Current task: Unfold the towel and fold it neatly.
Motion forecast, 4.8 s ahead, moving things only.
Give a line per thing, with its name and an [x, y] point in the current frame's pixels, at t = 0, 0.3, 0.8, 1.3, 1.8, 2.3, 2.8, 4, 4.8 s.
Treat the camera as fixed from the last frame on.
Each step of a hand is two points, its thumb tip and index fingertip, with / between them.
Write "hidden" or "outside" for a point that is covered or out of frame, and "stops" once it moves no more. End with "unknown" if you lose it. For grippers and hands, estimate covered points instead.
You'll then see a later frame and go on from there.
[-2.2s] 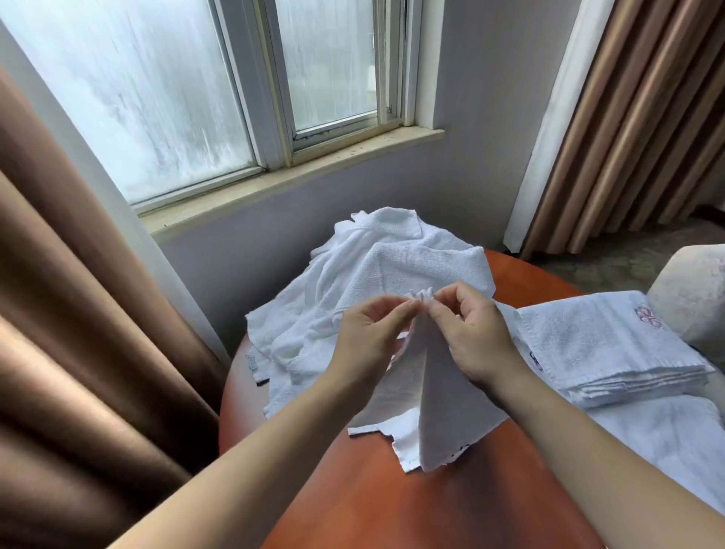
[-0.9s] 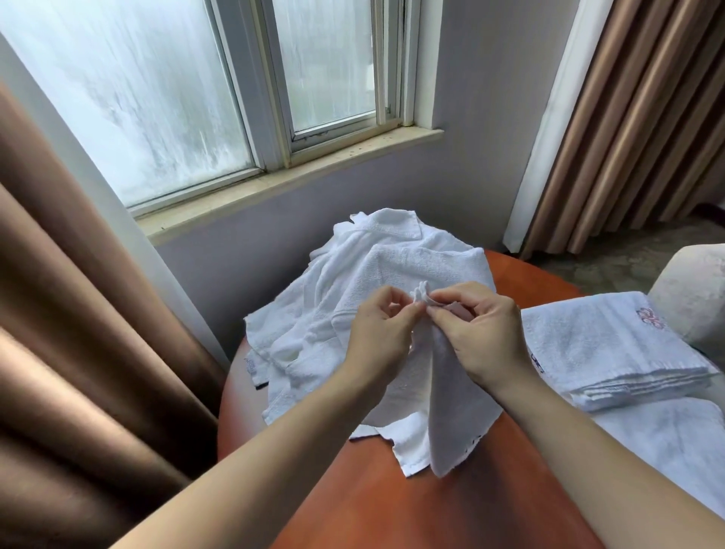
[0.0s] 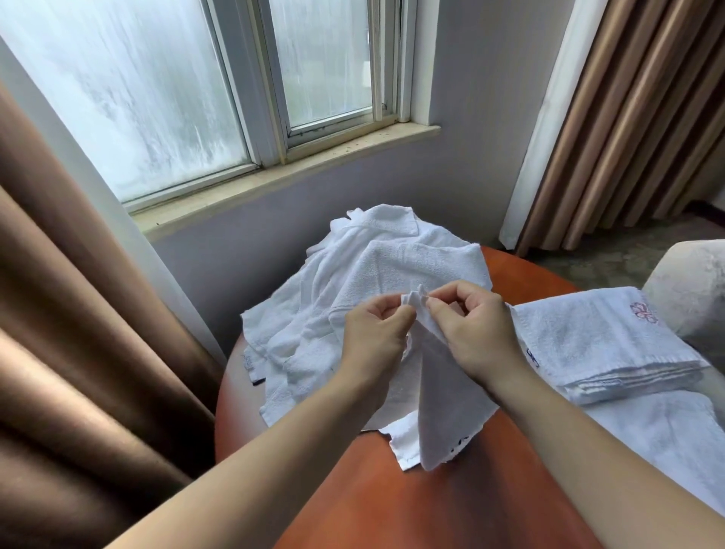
white towel with blue flower: [436, 391] [427, 389] [407, 358] [392, 389] [376, 371] [357, 371] [353, 352] [364, 361] [364, 359]
left hand: [415, 300]/[427, 302] [412, 284]/[421, 292] [411, 253]/[417, 247] [366, 257]/[382, 236] [389, 305]/[376, 295] [378, 302]/[369, 291] [356, 287]/[349, 272] [320, 300]/[309, 283] [311, 295]/[298, 283]
right hand: [419, 293]/[422, 308] [407, 312]/[397, 297] [430, 307]/[454, 274] [399, 315]/[416, 314] [407, 358]/[407, 342] [376, 382]/[390, 379] [432, 406]/[420, 409] [481, 390]/[490, 390] [489, 385]/[461, 379]

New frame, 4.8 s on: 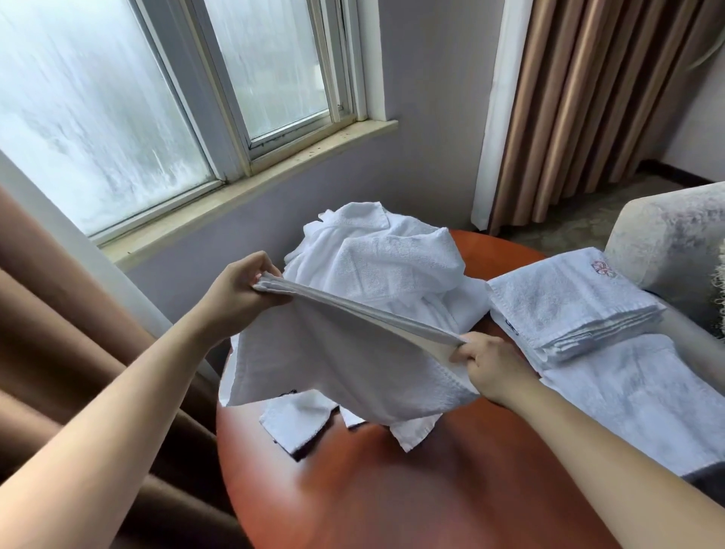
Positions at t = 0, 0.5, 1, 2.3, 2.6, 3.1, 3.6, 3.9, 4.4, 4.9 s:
white towel with blue flower: [351, 351] [347, 360] [352, 367] [434, 502] [432, 504] [406, 492] [412, 499] [415, 498] [421, 501] [425, 502]
left hand: [290, 298]/[276, 288] [292, 304]/[278, 291] [277, 316]/[262, 306] [320, 424]/[294, 405] [359, 480]/[336, 446] outside/[474, 480] [465, 514]/[467, 491] [488, 510]/[493, 502] [487, 533]/[496, 493] [518, 538]/[504, 525]
right hand: [471, 356]/[445, 356] [450, 408]/[467, 396] [480, 359]/[485, 353] [506, 380]/[522, 380] [499, 450]/[529, 453] [503, 439]/[505, 456] outside/[535, 508] [509, 512]/[538, 481] [563, 517]/[545, 493] [566, 521]/[565, 502]

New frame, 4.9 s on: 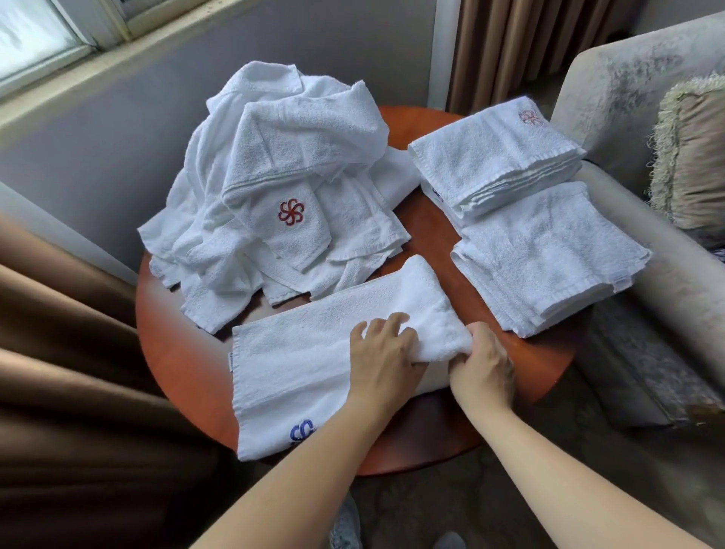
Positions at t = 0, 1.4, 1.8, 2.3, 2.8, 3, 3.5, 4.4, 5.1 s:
white towel with blue flower: [338, 353] [394, 359] [347, 348] [289, 353] [301, 371] [292, 365] [298, 372] [308, 360] [333, 416]
left hand: [419, 369]/[407, 361] [397, 399]/[368, 343] [366, 390]/[356, 344] [303, 406]/[301, 355] [256, 392]/[244, 348] [245, 375]/[258, 353] [264, 391]/[274, 372] [300, 380]/[296, 348] [322, 348]/[318, 353]
right hand: [465, 352]/[465, 337] [478, 348]/[482, 338] [400, 330]/[391, 331] [253, 364]/[260, 362] [252, 498]/[271, 407] [247, 425]/[259, 377] [324, 372]/[331, 369] [311, 377]/[375, 358] [341, 356]/[354, 343]

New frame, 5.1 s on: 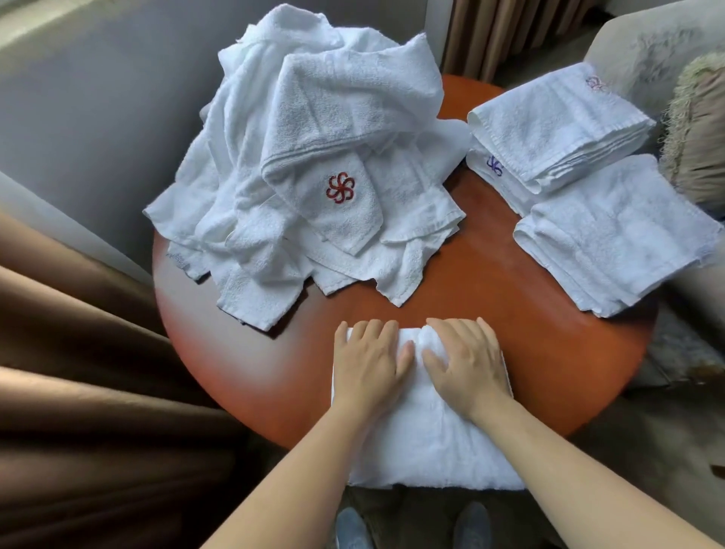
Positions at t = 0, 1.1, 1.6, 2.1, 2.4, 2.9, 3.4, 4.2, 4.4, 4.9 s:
white towel with blue flower: [425, 413] [418, 395] [416, 362] [419, 367] [424, 359] [509, 301] [623, 217] [604, 222] stops
left hand: [404, 340]/[391, 345] [405, 386]/[390, 345] [399, 345]/[374, 309] [392, 350]/[362, 347] [395, 344]/[384, 330] [471, 284]/[477, 280] [633, 205]/[591, 187] [633, 180]/[583, 153] [635, 203]/[585, 176] [581, 167]/[542, 179]
right hand: [429, 348]/[430, 332] [422, 375]/[437, 328] [429, 337]/[436, 295] [455, 352]/[474, 351] [461, 344]/[465, 330] [580, 268]/[585, 253] [698, 170]/[702, 153] [671, 144]/[652, 127] [651, 176]/[624, 149] [585, 166]/[579, 158]

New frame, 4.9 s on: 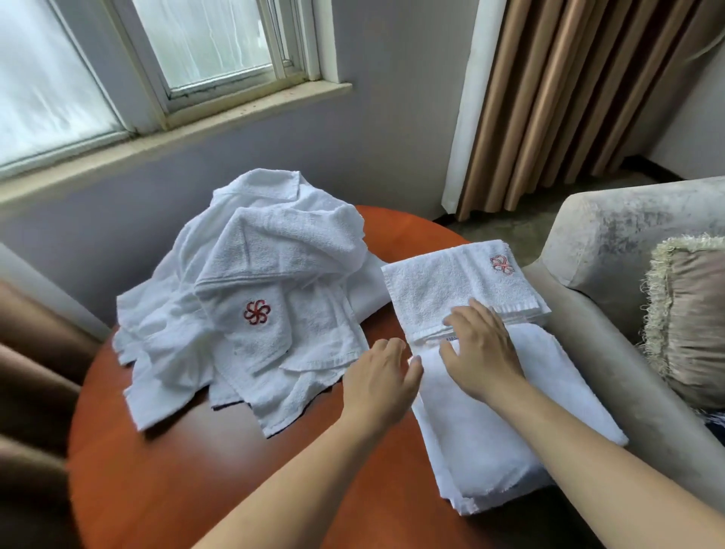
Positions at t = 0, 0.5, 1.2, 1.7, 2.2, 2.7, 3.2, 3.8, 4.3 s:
white towel with red flower: [278, 263] [278, 263] [282, 250] [288, 272] [275, 272] [280, 284] [307, 309] [269, 322] [284, 394]
left hand: [419, 351]/[402, 349] [263, 306]/[267, 311] [233, 259]/[234, 259] [257, 334]/[260, 270] [234, 299]/[249, 286] [232, 287]/[267, 292] [232, 309]/[232, 287] [141, 321]/[149, 296] [137, 398]/[137, 368]
right hand: [447, 345]/[447, 335] [325, 312]/[325, 313] [293, 253]/[292, 258] [269, 295]/[278, 291] [314, 262]/[308, 251] [310, 275]/[314, 261] [385, 310]/[375, 292] [390, 302]/[401, 271] [415, 349]/[415, 331]

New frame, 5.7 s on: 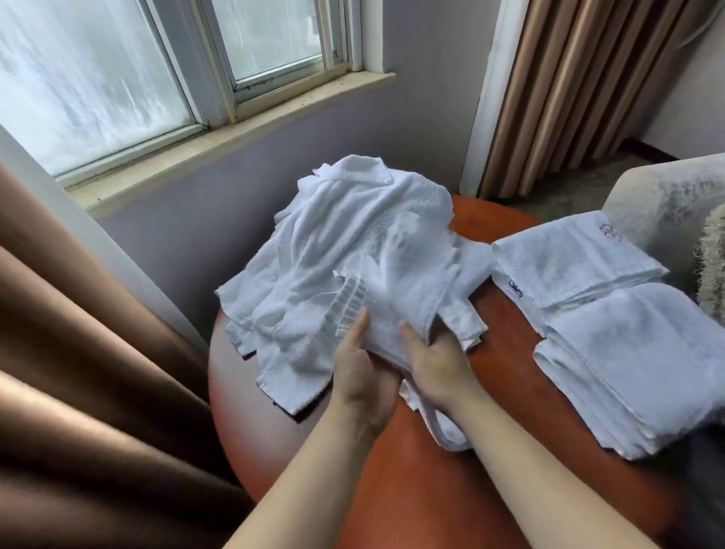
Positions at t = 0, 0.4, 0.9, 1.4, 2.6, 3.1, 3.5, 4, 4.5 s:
white towel with red flower: [402, 294] [377, 338] [376, 356] [369, 407] [394, 422] [403, 429] [444, 395] [421, 403] [418, 406]
left hand: [368, 311]/[398, 296] [350, 313]/[380, 305] [343, 346]/[344, 323] [289, 409]/[273, 418] [320, 417]/[295, 417] [337, 423]/[329, 425] [379, 435]/[381, 426] [395, 439]/[399, 435] [383, 408]/[401, 434]
right hand: [399, 316]/[396, 292] [413, 347]/[395, 294] [409, 349]/[386, 342] [439, 408]/[459, 414] [475, 410]/[497, 387] [473, 411]/[490, 415] [503, 344]/[516, 328] [425, 449]/[421, 421] [392, 465]/[391, 462]

